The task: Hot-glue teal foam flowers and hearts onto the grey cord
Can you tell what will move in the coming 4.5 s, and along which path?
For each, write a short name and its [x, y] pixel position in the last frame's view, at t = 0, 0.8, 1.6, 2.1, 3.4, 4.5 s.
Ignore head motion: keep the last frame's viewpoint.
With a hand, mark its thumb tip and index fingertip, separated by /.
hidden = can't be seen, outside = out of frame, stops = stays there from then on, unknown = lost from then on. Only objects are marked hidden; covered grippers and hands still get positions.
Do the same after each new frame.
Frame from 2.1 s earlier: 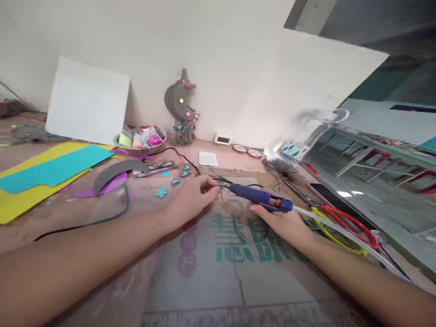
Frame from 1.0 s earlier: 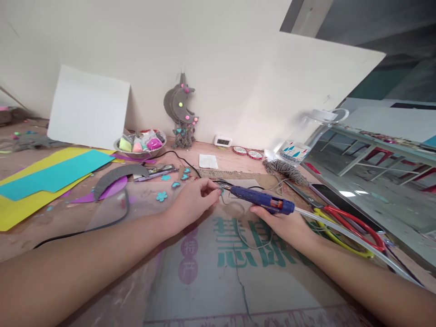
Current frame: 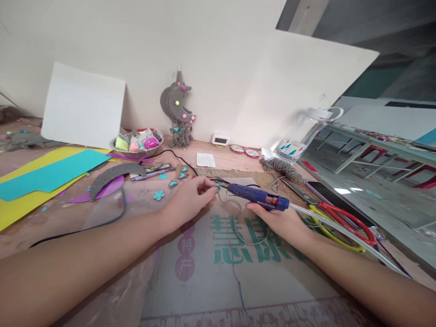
blue hot glue gun: [258, 195] [259, 196] [258, 196] [259, 196] [258, 197] [267, 188]
right hand: [247, 202]/[246, 199] [248, 203]/[247, 199] [247, 203]/[247, 202] [247, 201]/[246, 198] [248, 202]/[245, 200] [258, 194]/[254, 198]

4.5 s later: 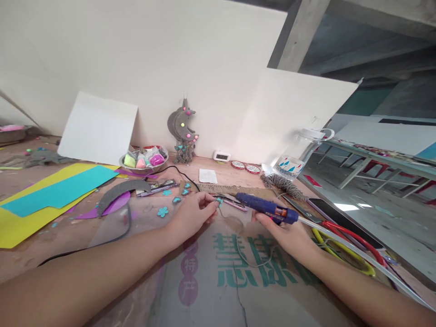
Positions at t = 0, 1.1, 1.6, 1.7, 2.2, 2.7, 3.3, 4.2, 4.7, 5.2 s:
blue hot glue gun: [267, 207] [223, 168] stops
small teal foam flower: [219, 201] [220, 201] [221, 200] [221, 200] [223, 204] [226, 209] stops
left hand: [220, 202]/[216, 207] [218, 204]/[219, 205] [220, 202]/[217, 206] [220, 203]/[217, 206] [223, 207]/[217, 210] [224, 210]/[221, 217] [225, 210]/[224, 216] [225, 212]/[225, 214] [226, 214]/[227, 218] [222, 209]/[224, 215]
right hand: [259, 212]/[256, 216] [223, 175]/[229, 176] [233, 195]/[243, 203] [224, 207]/[236, 208] [234, 211]/[231, 210] [235, 204]/[233, 210] [232, 205]/[231, 208] [227, 203]/[229, 210] [225, 204]/[227, 211] [225, 207]/[223, 205]

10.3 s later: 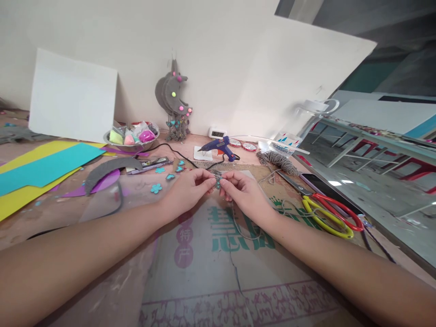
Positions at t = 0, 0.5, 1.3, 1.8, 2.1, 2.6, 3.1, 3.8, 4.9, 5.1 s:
pink craft knife: hidden [217, 174] [229, 180] [238, 158] [235, 176] [232, 179] [231, 179] [233, 177] hidden hidden
left hand: [216, 180]/[217, 184] [211, 170]/[210, 177] [221, 184]/[218, 184] [217, 183]/[219, 183] [213, 180]/[217, 178] [211, 180]/[215, 178] [211, 179]/[215, 179] [211, 178]/[215, 177] [221, 184]/[218, 187] [220, 179]/[220, 181]
right hand: [221, 180]/[221, 181] [224, 178]/[222, 181] [232, 173]/[229, 167] [244, 163]/[237, 164] [235, 179]/[227, 167] [234, 182]/[226, 173] [233, 181]/[225, 174] [233, 180]/[225, 172] [227, 179]/[223, 183] [227, 181]/[223, 185]

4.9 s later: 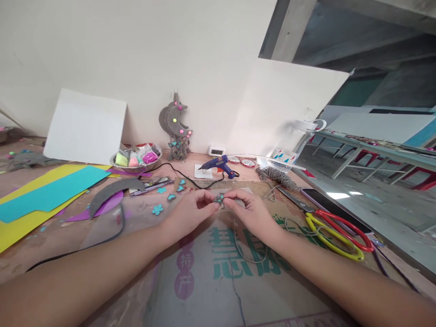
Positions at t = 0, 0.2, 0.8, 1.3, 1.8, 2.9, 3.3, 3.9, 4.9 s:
left hand: [220, 204]/[217, 207] [219, 199]/[219, 201] [214, 200]/[216, 204] [212, 197]/[214, 201] [217, 203]/[218, 206] [208, 193]/[214, 196] [208, 189]/[209, 203] [215, 200]/[216, 202] [212, 194]/[216, 203]
right hand: [225, 199]/[222, 202] [225, 200]/[222, 205] [221, 207]/[216, 193] [220, 216]/[214, 211] [221, 205]/[220, 208] [224, 200]/[224, 205] [223, 200]/[222, 204] [224, 199]/[225, 213] [222, 201]/[223, 208]

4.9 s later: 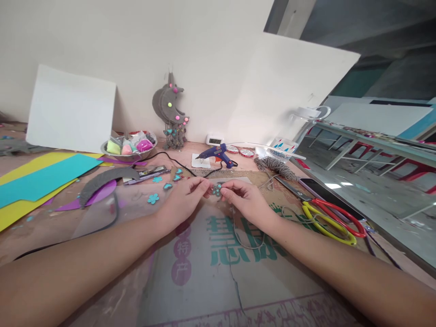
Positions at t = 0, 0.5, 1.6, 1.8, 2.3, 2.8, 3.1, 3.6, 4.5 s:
small teal foam flower: [217, 190] [216, 188] [215, 191] [215, 192] [215, 192] [214, 187] [218, 188] [211, 182] [200, 174]
pink craft knife: [219, 182] [231, 186] [228, 188] [227, 189] [227, 189] [236, 177] [232, 181] [233, 181] [246, 178]
left hand: [211, 183]/[214, 192] [214, 192]/[213, 194] [212, 193]/[212, 195] [212, 194]/[212, 195] [212, 193]/[211, 196] [211, 189]/[211, 190] [214, 191]/[214, 192] [210, 184]/[207, 185] [203, 172]/[199, 181]
right hand: [221, 189]/[221, 196] [234, 182]/[230, 176] [228, 193]/[224, 182] [225, 195]/[222, 184] [226, 195]/[223, 187] [235, 181]/[229, 171] [231, 185]/[226, 175] [232, 183]/[228, 176] [237, 183]/[219, 196]

